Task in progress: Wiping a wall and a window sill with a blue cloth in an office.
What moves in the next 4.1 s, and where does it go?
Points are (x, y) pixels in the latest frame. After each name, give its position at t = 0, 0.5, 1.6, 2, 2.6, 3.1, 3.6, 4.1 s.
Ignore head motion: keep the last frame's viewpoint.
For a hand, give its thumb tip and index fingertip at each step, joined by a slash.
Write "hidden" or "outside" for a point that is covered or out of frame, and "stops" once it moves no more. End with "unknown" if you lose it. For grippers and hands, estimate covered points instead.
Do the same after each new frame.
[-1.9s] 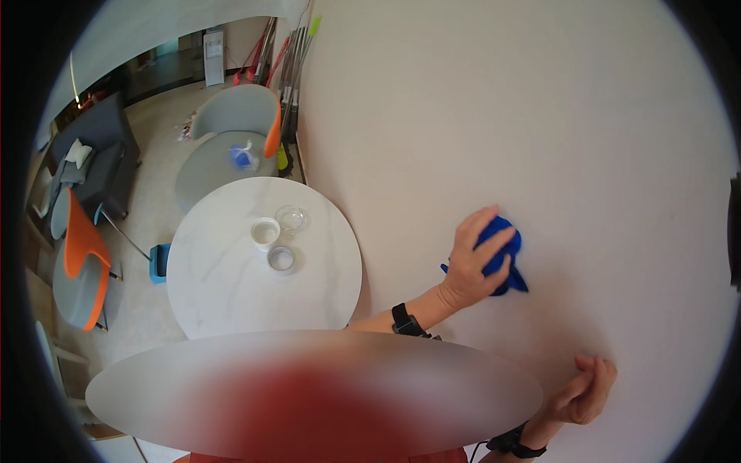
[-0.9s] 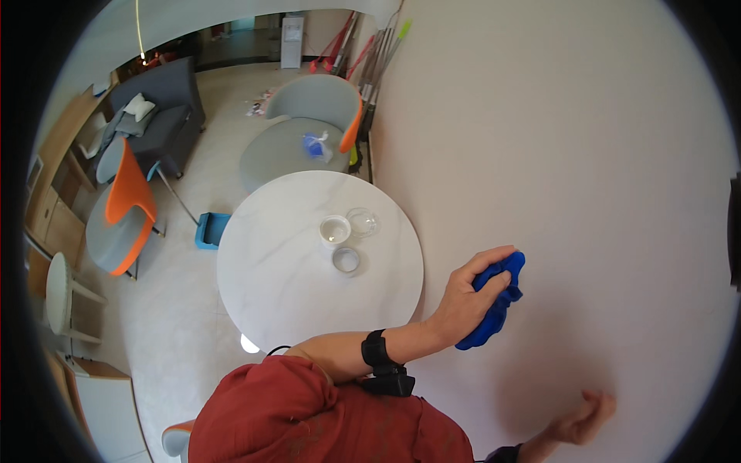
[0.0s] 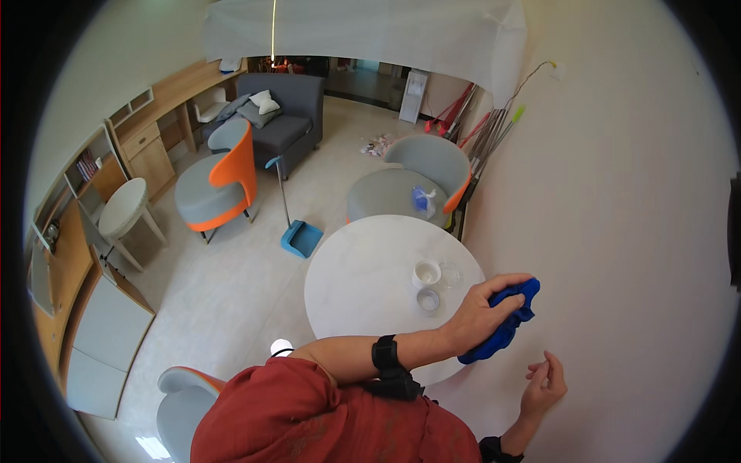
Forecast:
blue cloth: (505, 318) (417, 244) (433, 266) (398, 242) (346, 199) (349, 220) (341, 187) (358, 185)
left hand: (520, 298)/(530, 278) (425, 221)/(434, 207) (446, 248)/(456, 242) (407, 229)/(418, 221) (350, 190)/(361, 179) (358, 213)/(371, 200) (352, 179)/(364, 172) (355, 160)/(371, 165)
right hand: (545, 364)/(544, 353) (461, 300)/(454, 293) (444, 279)/(473, 253) (388, 258)/(422, 229) (340, 210)/(360, 183) (358, 225)/(376, 203) (322, 192)/(344, 184) (357, 188)/(365, 182)

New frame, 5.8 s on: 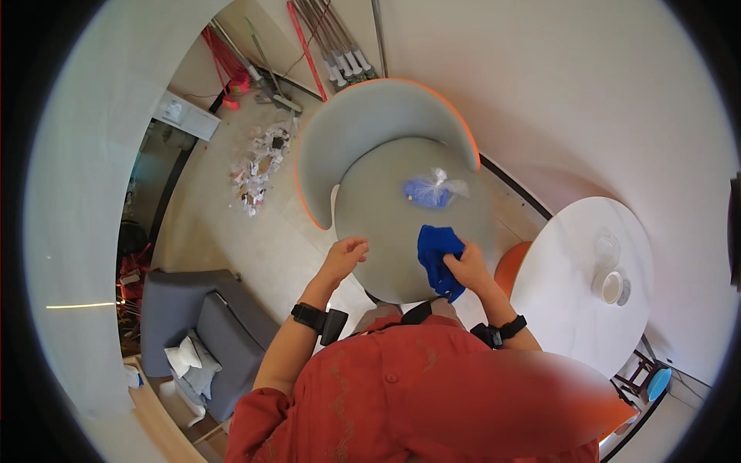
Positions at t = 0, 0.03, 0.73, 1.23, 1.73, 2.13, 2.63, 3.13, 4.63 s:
blue cloth: (439, 258) (436, 258) (376, 281) (350, 280) (320, 222) (317, 204) (318, 240) (335, 313) (299, 228)
grey and orange round chair: (396, 185) (396, 185) (396, 185) (396, 185) (404, 189) (404, 189) (396, 207) (386, 233) (427, 301)
left hand: (366, 244)/(367, 241) (366, 243)/(367, 240) (345, 199)/(350, 200) (335, 184)/(341, 177) (349, 112)/(354, 88) (367, 107)/(374, 105) (335, 129)/(343, 129) (291, 194)/(303, 193) (336, 134)/(349, 138)
right hand: (448, 254)/(442, 242) (446, 255)/(440, 242) (382, 286)/(388, 276) (352, 285)/(362, 276) (321, 226)/(327, 226) (315, 208)/(330, 204) (318, 241)/(321, 241) (334, 314)/(340, 313) (296, 235)/(307, 234)

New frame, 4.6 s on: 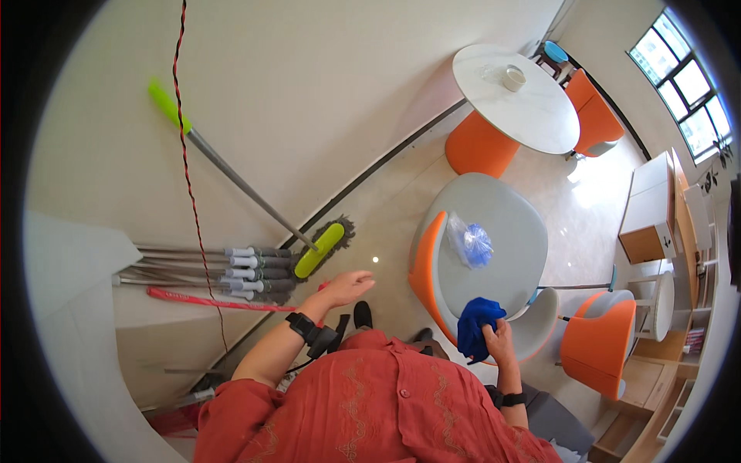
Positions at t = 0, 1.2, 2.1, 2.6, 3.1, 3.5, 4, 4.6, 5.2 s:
blue cloth: (477, 325) (425, 130) outside outside outside outside (466, 19) (460, 56) outside
left hand: (372, 285)/(371, 276) (326, 47)/(324, 15) (380, 2)/outside (385, 2)/outside outside (411, 0)/outside (435, 10)/outside (437, 15)/(440, 5) (435, 17)/(442, 3)
right hand: (486, 326)/(483, 316) (438, 125)/(439, 115) outside outside outside outside (463, 15)/(474, 15) (471, 44)/(471, 51) outside

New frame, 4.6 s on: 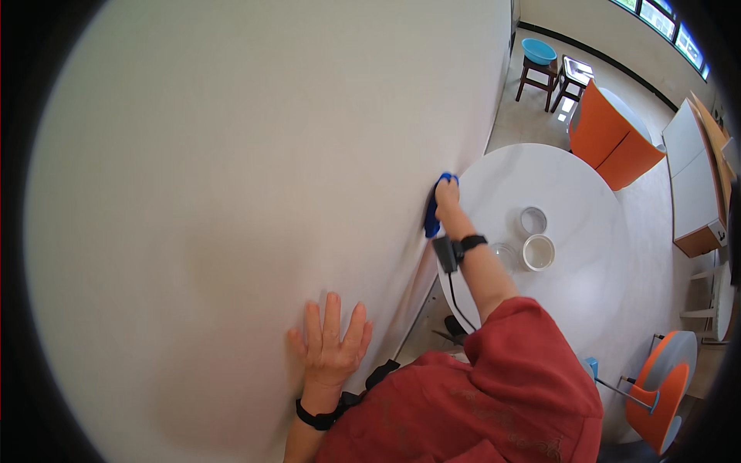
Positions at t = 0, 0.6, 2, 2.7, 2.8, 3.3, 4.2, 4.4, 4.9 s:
blue cloth: (438, 204) (341, 221) (281, 327) (183, 404) (181, 409) (268, 402) (189, 449) outside outside
left hand: (363, 322)/(355, 304) (363, 322)/(354, 310) (347, 356)/(306, 329) (221, 408)/(192, 404) (218, 412)/(189, 409) (296, 402)/(282, 404) (213, 445)/(192, 445) (208, 450)/(187, 457) (255, 462)/outside
right hand: (444, 178)/(449, 177) (339, 253)/(332, 224) (333, 339)/(311, 336) (204, 408)/(168, 400) (202, 414)/(167, 410) (286, 413)/(270, 417) (202, 453)/(179, 459) outside outside

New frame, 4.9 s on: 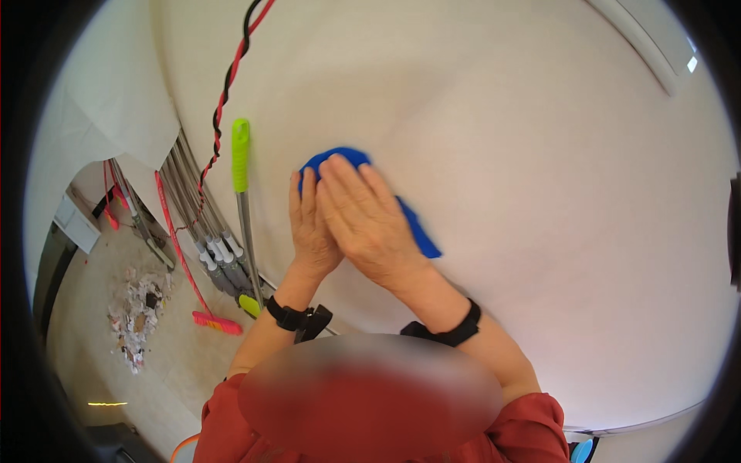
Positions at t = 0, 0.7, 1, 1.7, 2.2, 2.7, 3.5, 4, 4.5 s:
blue cloth: (365, 191) (306, 219) (352, 263) (444, 319) (491, 354) (454, 354) (460, 365) (427, 343) (400, 328)
left hand: (347, 208)/(327, 180) (330, 248)/(308, 219) (363, 294)/(353, 264) (427, 325)/(446, 325) (465, 361)/(487, 369) (445, 362)/(466, 368) (447, 371)/(464, 377) (410, 345)/(419, 343) (387, 330)/(394, 331)
right hand: (340, 217)/(328, 185) (303, 250)/(295, 226) (367, 299)/(357, 275) (451, 345)/(462, 335) (476, 362)/(491, 360) (447, 355)/(455, 348) (441, 347)/(450, 356) unknown

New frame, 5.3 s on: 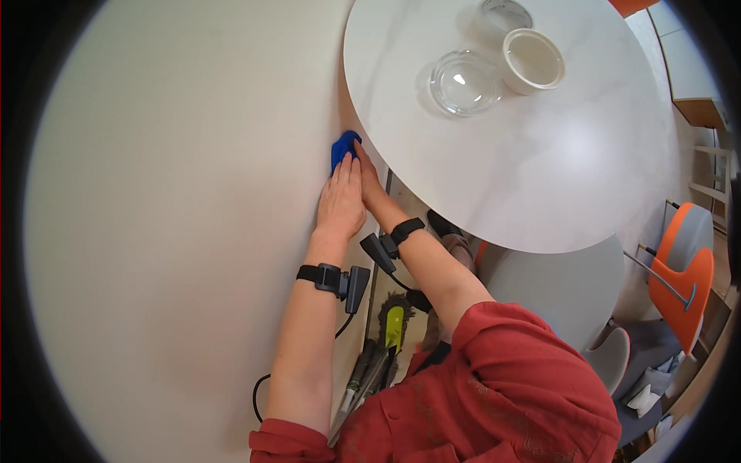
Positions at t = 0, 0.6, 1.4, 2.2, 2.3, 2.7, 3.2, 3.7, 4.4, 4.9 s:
blue cloth: (345, 150) (358, 264) (315, 241) (285, 279) (278, 286) (213, 371) (201, 432) outside outside outside
left hand: (353, 199)/(350, 162) (368, 287)/(366, 264) (336, 296)/(323, 270) (311, 342)/(286, 334) (305, 344)/(279, 340) (268, 394)/(230, 405) (247, 417)/(224, 454) (249, 451)/outside outside outside
right hand: (341, 161)/(350, 144) (369, 257)/(360, 253) (318, 257)/(321, 225) (294, 288)/(295, 256) (291, 294)/(287, 263) (251, 374)/(225, 377) (238, 428)/(228, 444) outside outside outside

